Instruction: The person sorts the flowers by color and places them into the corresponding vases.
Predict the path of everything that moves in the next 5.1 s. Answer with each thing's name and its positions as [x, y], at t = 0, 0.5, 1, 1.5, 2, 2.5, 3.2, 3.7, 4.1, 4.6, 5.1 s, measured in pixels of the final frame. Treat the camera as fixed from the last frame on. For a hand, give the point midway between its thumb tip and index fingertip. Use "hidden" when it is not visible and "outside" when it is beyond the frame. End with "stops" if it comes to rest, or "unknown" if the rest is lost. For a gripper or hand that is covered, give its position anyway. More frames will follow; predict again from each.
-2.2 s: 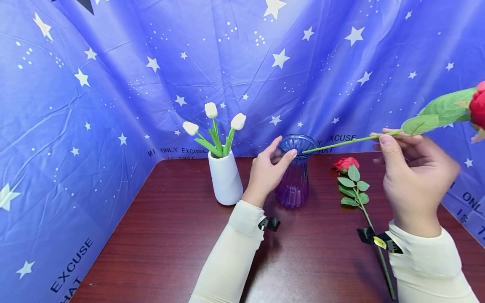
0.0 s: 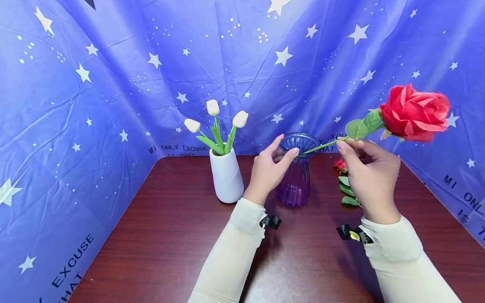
red rose: [348, 136] [347, 135] [346, 134] [328, 135] [325, 136] [323, 138] [315, 141] [313, 136] stops
right hand: [350, 143] [351, 139] [347, 138] [330, 141] [325, 143] [332, 139] [331, 146] [325, 139] [327, 140] [338, 144] [355, 150]

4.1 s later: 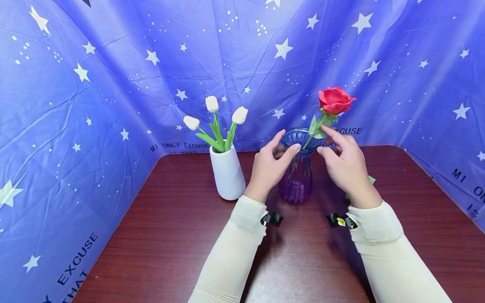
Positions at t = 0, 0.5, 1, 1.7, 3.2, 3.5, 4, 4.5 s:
red rose: [371, 180] [371, 180] [371, 180] [371, 180] [371, 180] [371, 180] [378, 209] [372, 208]
right hand: [329, 135] [341, 139] [358, 145] [369, 157] [366, 181] [365, 185] [367, 193] [372, 190]

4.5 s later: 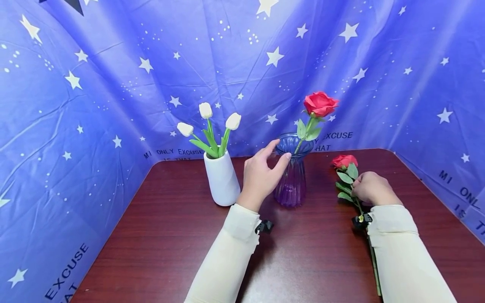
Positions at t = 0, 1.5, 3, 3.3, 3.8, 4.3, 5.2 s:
red rose: [360, 207] [362, 199] [370, 182] [372, 176] [372, 168] [375, 162] [392, 150]
right hand: [363, 193] [361, 181] [374, 155] [378, 150] [383, 143] [387, 138] [409, 130]

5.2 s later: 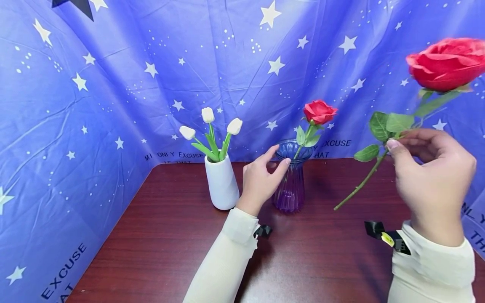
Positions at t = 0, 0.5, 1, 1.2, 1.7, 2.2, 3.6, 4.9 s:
red rose: [384, 154] [400, 147] [413, 144] [416, 143] [427, 140] [445, 137] hidden [393, 133]
right hand: [404, 138] [425, 135] [442, 132] [446, 132] [454, 130] [468, 132] unknown

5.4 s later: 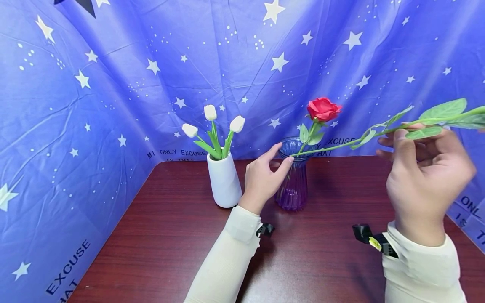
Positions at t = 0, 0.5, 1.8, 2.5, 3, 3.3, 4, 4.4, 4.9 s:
red rose: [387, 132] [371, 133] [336, 140] [328, 143] [323, 145] [321, 146] [317, 147] [314, 148] [312, 148]
right hand: [408, 130] [389, 133] [346, 141] [336, 144] [329, 147] [329, 148] [326, 149] [323, 150] [320, 151]

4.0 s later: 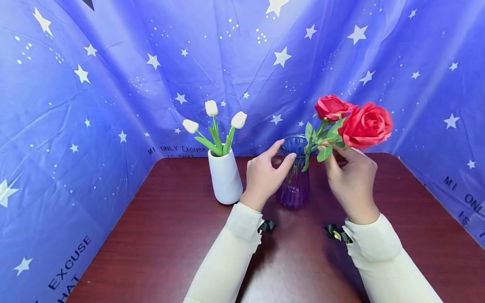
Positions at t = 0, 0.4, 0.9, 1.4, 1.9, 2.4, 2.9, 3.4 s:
red rose: [321, 144] [317, 145] [315, 146] [308, 143] [306, 145] [308, 145] [316, 142] [323, 140]
right hand: [329, 146] [326, 148] [323, 148] [324, 145] [315, 158] [316, 155] [332, 150] [337, 149]

